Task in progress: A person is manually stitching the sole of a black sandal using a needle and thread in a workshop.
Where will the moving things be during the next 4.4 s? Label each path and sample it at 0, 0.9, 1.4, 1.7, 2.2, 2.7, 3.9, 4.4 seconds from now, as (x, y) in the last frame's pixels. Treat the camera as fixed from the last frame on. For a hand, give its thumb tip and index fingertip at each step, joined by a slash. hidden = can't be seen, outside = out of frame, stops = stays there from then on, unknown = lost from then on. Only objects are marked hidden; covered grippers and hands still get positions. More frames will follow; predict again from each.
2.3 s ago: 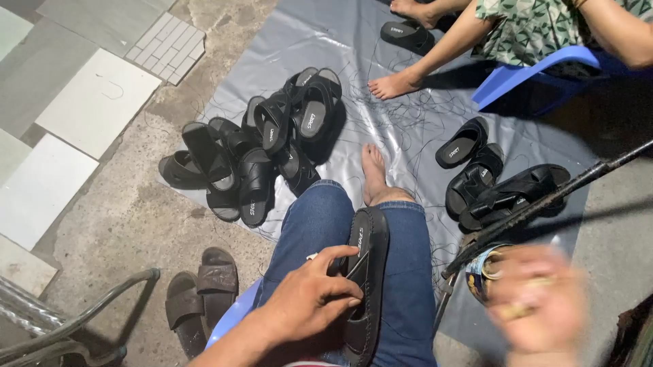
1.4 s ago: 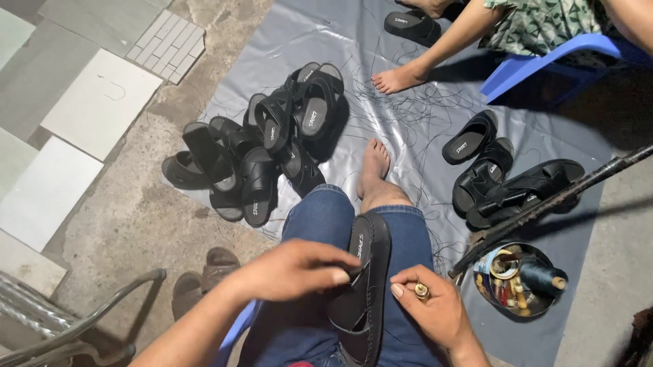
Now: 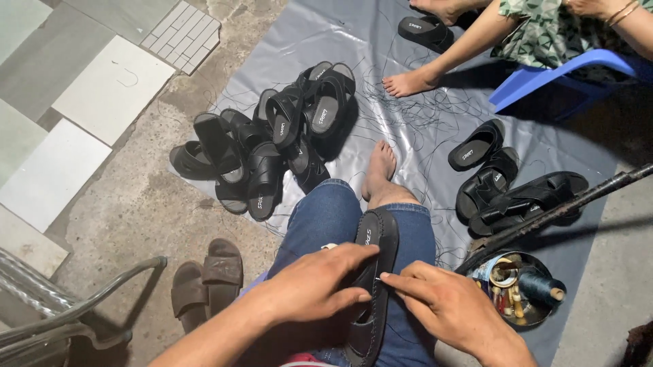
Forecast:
wooden-handled stitching awl: (393, 283) (396, 289) (393, 288) (391, 286) (394, 289) (425, 293) (597, 281) (407, 281)
left hand: (366, 297)/(376, 250) (380, 299)/(368, 291) (327, 289)/(333, 282) (363, 286)/(367, 289) (358, 287)/(386, 264) (391, 293)/(392, 283) (354, 299)/(372, 273) (321, 233)/(328, 243)
right hand: (406, 296)/(381, 278) (394, 299)/(383, 281) (389, 296)/(382, 280) (388, 297)/(380, 278) (397, 302)/(378, 276) (432, 301)/(407, 267) (579, 254)/(595, 245) (388, 274)/(384, 267)

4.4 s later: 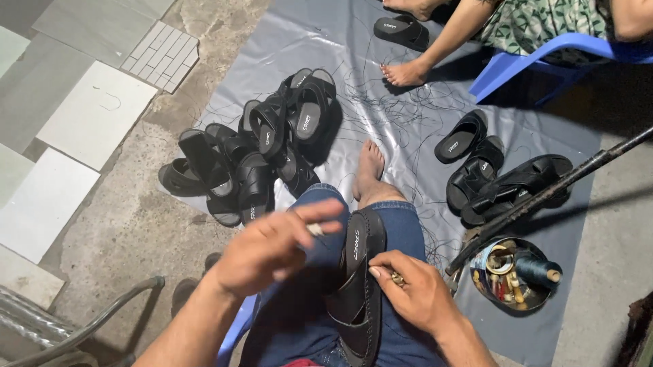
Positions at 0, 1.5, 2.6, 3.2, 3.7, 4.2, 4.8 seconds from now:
wooden-handled stitching awl: (396, 277) (386, 280) (391, 284) (388, 282) (382, 279) (384, 280) (388, 281)
left hand: (300, 239)/(308, 248) (355, 291)/(357, 262) (373, 307)/(374, 294) (363, 317)/(380, 290) (363, 306)/(375, 292) (335, 279)/(337, 282) (338, 284)/(376, 259)
right hand: (377, 272)/(372, 266) (397, 291)/(371, 274) (395, 295)/(380, 277) (398, 286)/(378, 276) (388, 289)/(376, 275) (383, 290)/(373, 275) (384, 293)/(373, 276)

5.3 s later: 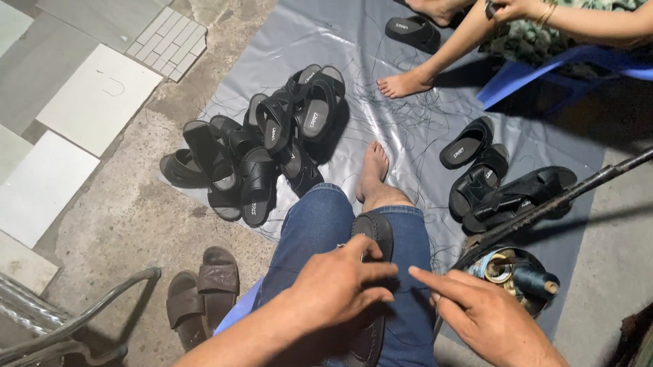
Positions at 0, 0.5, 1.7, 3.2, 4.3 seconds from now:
wooden-handled stitching awl: (435, 296) (415, 294) (412, 285) (388, 282) (387, 288)
left hand: (391, 300)/(397, 269) (372, 306)/(371, 298) (329, 286)/(324, 286) (358, 294)/(366, 249) (373, 301)/(375, 288)
right hand: (438, 300)/(411, 268) (397, 291)/(395, 285) (394, 283)/(393, 278) (403, 292)/(374, 276) (379, 294)/(385, 287)

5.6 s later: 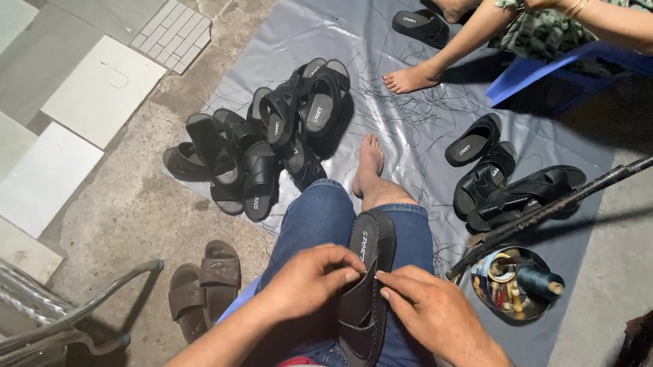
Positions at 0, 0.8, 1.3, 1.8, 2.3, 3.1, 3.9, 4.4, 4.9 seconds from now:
wooden-handled stitching awl: (390, 282) (433, 294) (424, 294) (531, 302) (414, 286) (411, 288) (394, 279) stops
left hand: (355, 272)/(362, 273) (390, 292)/(397, 269) (379, 299)/(377, 291) (362, 305)/(363, 300) (350, 278)/(356, 292) (347, 280)/(367, 262) (363, 294)/(368, 255) (366, 289)/(367, 290) (378, 299)/(379, 290)
right hand: (386, 293)/(377, 275) (437, 299)/(411, 266) (401, 286)/(397, 282) (559, 268)/(546, 258) (396, 282)/(393, 275) (388, 283)/(384, 276) (412, 288)/(381, 273) (406, 296)/(382, 272) (404, 287)/(383, 275)

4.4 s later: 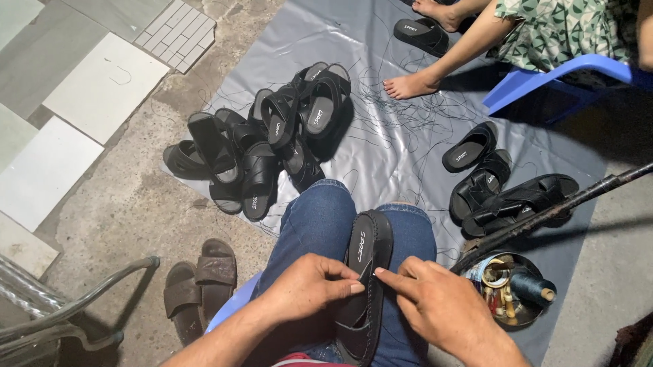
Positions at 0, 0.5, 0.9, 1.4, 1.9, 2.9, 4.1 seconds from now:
wooden-handled stitching awl: (389, 279) (387, 280) (380, 277) (386, 279) (388, 278) (443, 302) (433, 306)
left hand: (361, 287)/(362, 288) (373, 297)/(374, 289) (372, 293)/(374, 285) (324, 283)/(328, 284) (349, 280)/(357, 265) (383, 285)/(385, 279) (363, 298)/(367, 294)
right hand: (400, 295)/(377, 271) (398, 286)/(378, 273) (387, 287)/(376, 271) (388, 290)/(374, 273) (384, 291)/(373, 268) (413, 312)/(411, 256) (406, 288)/(411, 296)

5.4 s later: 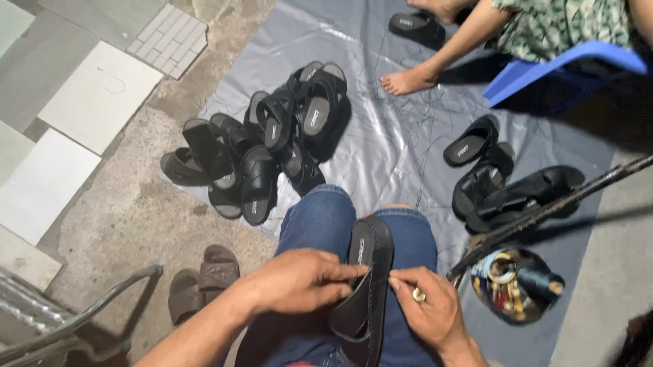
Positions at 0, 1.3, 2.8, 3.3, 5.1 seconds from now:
wooden-handled stitching awl: (415, 293) (388, 286) (382, 288) (440, 297) (596, 296)
left hand: (347, 292)/(369, 271) (361, 298)/(356, 293) (346, 279)/(349, 272) (340, 297)/(379, 278) (340, 298)/(353, 276)
right hand: (395, 282)/(393, 277) (403, 298)/(375, 280) (379, 302)/(373, 283) (443, 306)/(414, 268) (545, 302)/(540, 284)

